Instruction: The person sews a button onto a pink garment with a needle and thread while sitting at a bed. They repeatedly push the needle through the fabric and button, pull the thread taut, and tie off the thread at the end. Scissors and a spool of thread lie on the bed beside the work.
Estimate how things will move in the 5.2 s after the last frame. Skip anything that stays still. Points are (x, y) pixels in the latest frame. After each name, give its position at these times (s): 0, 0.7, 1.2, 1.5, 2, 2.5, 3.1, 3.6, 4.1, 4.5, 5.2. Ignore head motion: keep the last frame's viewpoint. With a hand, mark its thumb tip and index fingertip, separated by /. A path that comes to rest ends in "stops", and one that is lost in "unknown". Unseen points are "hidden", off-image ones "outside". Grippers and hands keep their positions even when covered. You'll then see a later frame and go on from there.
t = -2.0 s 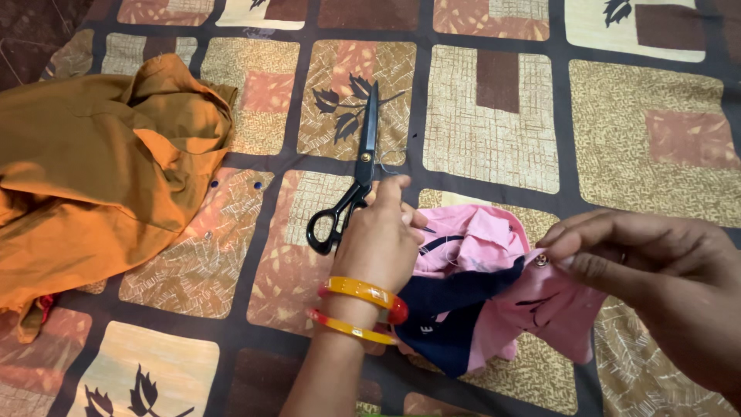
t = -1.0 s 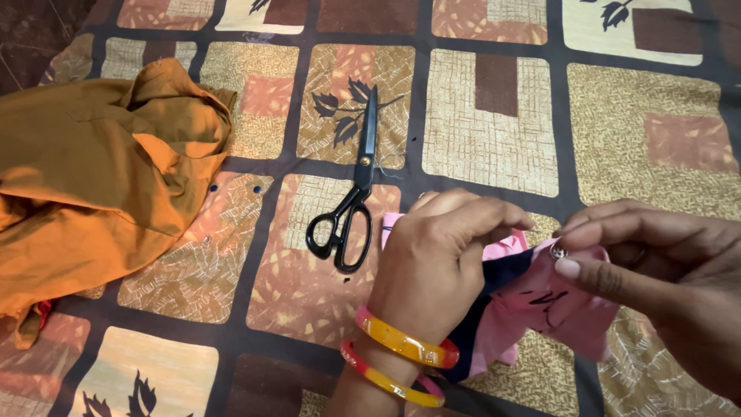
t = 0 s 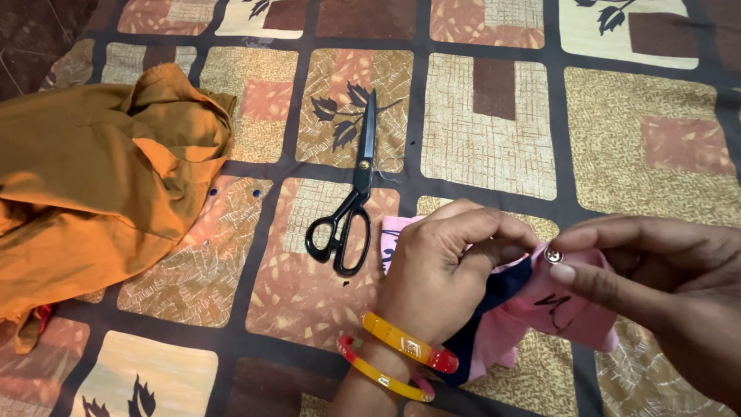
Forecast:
pink and navy garment: (521, 301) (521, 303) (517, 302) (520, 303) (519, 302) (526, 298) (545, 301) (565, 307) (570, 308) (539, 296) (525, 293)
small metal button: (552, 255) (553, 252) (550, 257) (552, 263) (563, 256) (558, 253) hidden hidden hidden (605, 250) (586, 257)
sewing needle with thread: hidden hidden hidden hidden hidden hidden (561, 254) (588, 253) hidden hidden hidden
left hand: (487, 251)/(532, 240) (496, 248)/(531, 236) (509, 253)/(534, 241) (491, 254)/(534, 239) (497, 244)/(540, 238) (499, 255)/(532, 238) (525, 246)/(565, 234) (522, 256)/(562, 239) (559, 267)/(590, 229) (526, 254)/(554, 238) (519, 248)/(546, 241)
right hand: (573, 266)/(570, 247) (570, 266)/(569, 246) (581, 263)/(569, 251) (581, 266)/(572, 255) (590, 258)/(576, 249) (592, 258)/(579, 241) (598, 258)/(583, 245) (624, 259)/(637, 249) (626, 262)/(635, 251) (630, 262)/(618, 239) (603, 270)/(593, 247)

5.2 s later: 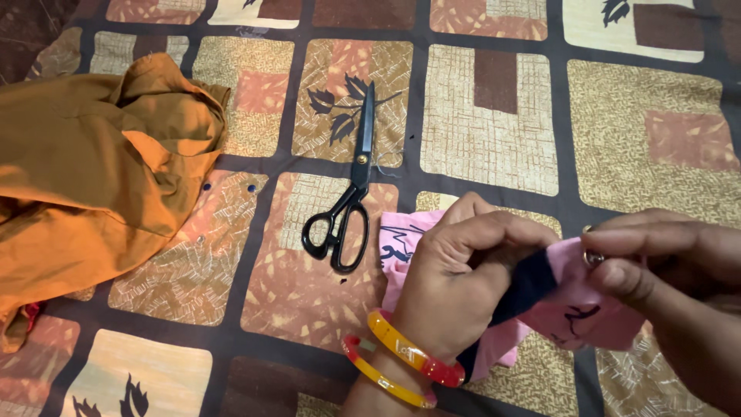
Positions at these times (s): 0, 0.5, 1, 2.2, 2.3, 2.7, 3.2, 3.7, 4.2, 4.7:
pink and navy garment: (530, 295) (532, 296) (538, 292) (520, 303) (520, 305) (516, 302) (512, 306) (515, 303) (545, 318) (536, 315)
small metal button: (593, 258) (603, 263) (595, 249) (566, 263) (565, 267) (564, 250) (548, 264) (545, 250) hidden hidden
left hand: (526, 249)/(555, 243) (530, 249)/(558, 240) (496, 257)/(553, 234) (521, 249)/(520, 245) (523, 252)/(526, 248) (520, 249)/(524, 243) (519, 245)/(513, 246) (504, 233)/(508, 232) (562, 306)/(567, 266) (516, 258)/(531, 249)
right hand: (610, 271)/(600, 248) (615, 271)/(617, 245) (604, 251)/(605, 240) (583, 265)/(571, 255) (579, 267)/(567, 259) (580, 257)/(572, 241) (565, 276)/(559, 256) (561, 259)/(555, 239) (554, 271)/(544, 268) (540, 268)/(534, 252)

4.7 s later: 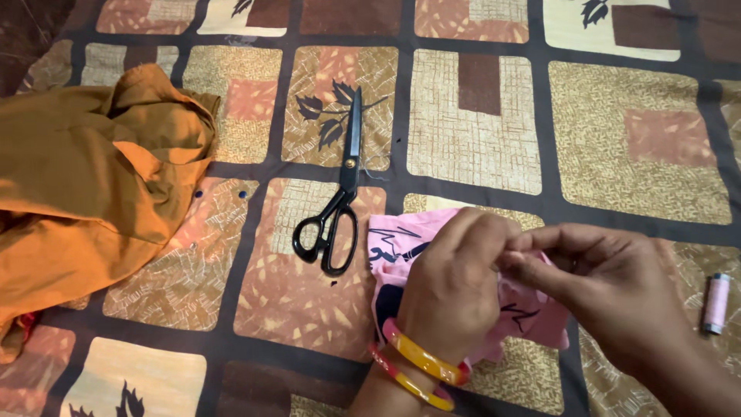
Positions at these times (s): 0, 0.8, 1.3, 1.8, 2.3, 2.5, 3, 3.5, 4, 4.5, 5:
pink and navy garment: (515, 310) (505, 305) (534, 284) (488, 291) (524, 303) (512, 300) (513, 300) (529, 278) (482, 298) (479, 296) (541, 278)
sewing needle with thread: hidden (513, 250) (526, 243) (407, 203) (516, 278) (514, 238) (519, 247) (456, 267) (411, 282) (454, 290) (526, 303)
left hand: (493, 256)/(505, 247) (471, 221)/(477, 230) (521, 254)/(515, 230) (406, 209)/(400, 201) (506, 244)/(516, 230) (479, 239)/(491, 227) (499, 250)/(511, 239) (517, 306)/(520, 306) (401, 288)/(395, 282) (357, 276)/(344, 261) (528, 249)/(519, 238)
right hand: (521, 265)/(515, 250) (519, 268)/(513, 257) (564, 246)/(552, 229) (575, 236)/(566, 220) (554, 264)/(539, 233) (553, 262)/(549, 232) (547, 267)/(533, 235) (592, 266)/(596, 255) (589, 295)/(583, 270) (593, 301)/(586, 274) (579, 282)/(581, 263)

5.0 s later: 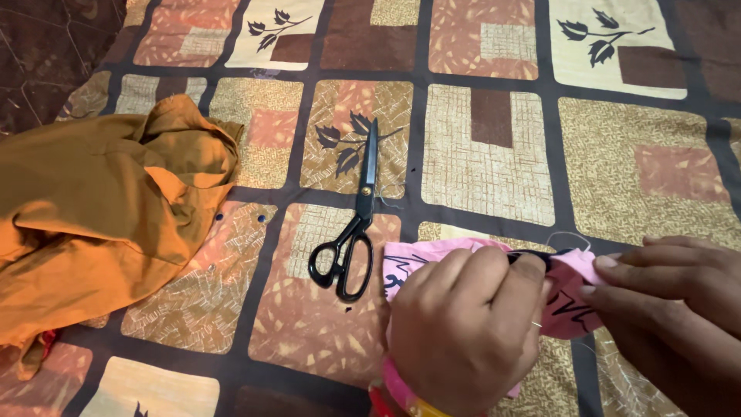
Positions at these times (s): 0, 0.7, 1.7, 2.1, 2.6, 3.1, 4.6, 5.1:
pink and navy garment: (550, 301) (553, 301) (550, 303) (507, 320) (500, 320) (494, 321) (519, 342) (456, 276)
sewing needle with thread: (536, 324) (519, 336) (527, 333) (474, 267) (449, 271) (425, 257) (557, 282) hidden
left hand: (537, 273)/(528, 263) (533, 278)/(529, 267) (524, 300)/(529, 266) (474, 245)/(457, 258) (428, 251)/(419, 263) (405, 225)/(403, 229) (544, 312)/(542, 307) (522, 302)/(527, 305)
right hand: (587, 307)/(588, 288) (582, 313)/(587, 292) (573, 306)/(600, 286) (578, 327)/(610, 315) (575, 336)/(600, 325) (566, 291)/(585, 249) (578, 275)/(557, 259) (548, 322)/(540, 295)

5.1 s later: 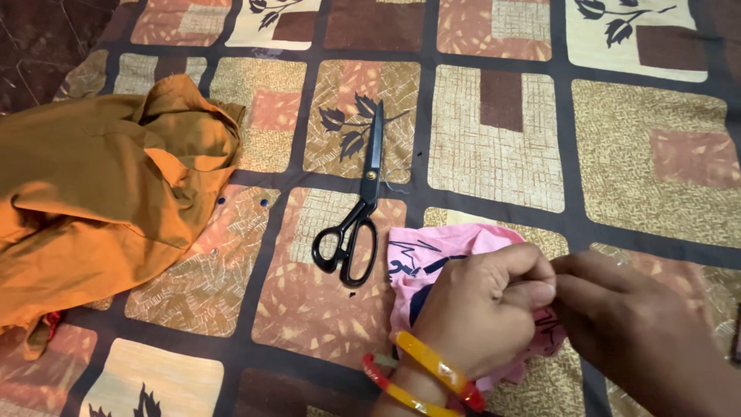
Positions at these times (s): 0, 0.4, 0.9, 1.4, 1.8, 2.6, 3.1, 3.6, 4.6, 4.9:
pink and navy garment: (463, 266) (447, 263) (494, 311) (539, 312) (551, 307) (559, 301) (481, 270) (467, 270) (519, 313) (512, 315)
sewing needle with thread: hidden hidden hidden (535, 261) (545, 266) (545, 269) (571, 257) (581, 245) (530, 289) (521, 301)
left hand: (533, 293)/(538, 296) (528, 287)/(529, 290) (396, 216)/(402, 181) (521, 267)/(524, 258) (525, 291)/(530, 285) (537, 283)/(544, 265) (559, 275)/(574, 260) (569, 269)/(573, 276) (498, 235)/(505, 247) (491, 248)/(494, 252)
right hand: (558, 314)/(550, 286) (541, 334)/(534, 296) (590, 270)/(571, 260) (597, 255)/(591, 226) (592, 259)/(592, 230) (594, 256)/(608, 253) (605, 250)/(657, 225) (614, 268)/(642, 291) (566, 293)/(604, 293) (553, 315)/(594, 307)

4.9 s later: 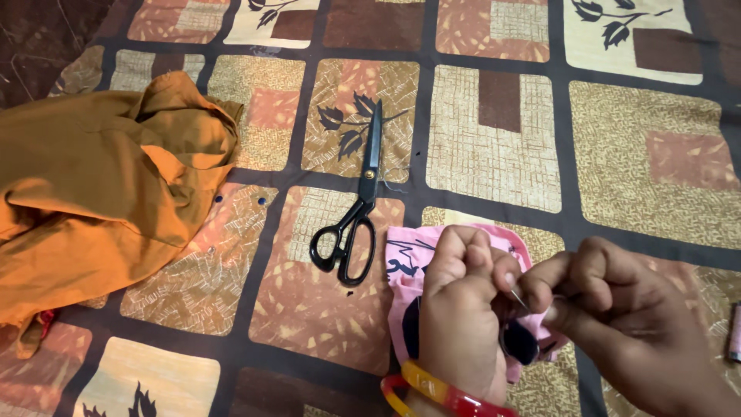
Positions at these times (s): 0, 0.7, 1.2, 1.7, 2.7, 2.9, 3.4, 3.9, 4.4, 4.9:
pink and navy garment: (509, 313) (509, 327) (486, 313) (483, 309) (535, 313) (531, 309) (491, 301) (530, 307) (480, 304) (523, 314)
sewing needle with thread: (519, 299) (515, 267) (429, 239) (345, 192) hidden hidden hidden hidden (390, 188) hidden
left hand: (490, 246)/(493, 250) (526, 278)/(514, 259) (431, 214)/(436, 223) (332, 184)/(333, 189) (552, 276)/(544, 267) (539, 262)/(532, 258) (437, 199)/(427, 202) (536, 257)/(518, 255) (373, 183)/(373, 194) (542, 254)/(526, 244)
right hand: (550, 313)/(591, 305) (581, 282)/(599, 257) (585, 279)/(606, 263) (605, 258)/(616, 252) (579, 282)/(554, 249) (555, 283)/(544, 248) (555, 281)/(557, 261) (547, 292)/(538, 243) (559, 281)/(551, 238) (543, 296)/(542, 249)

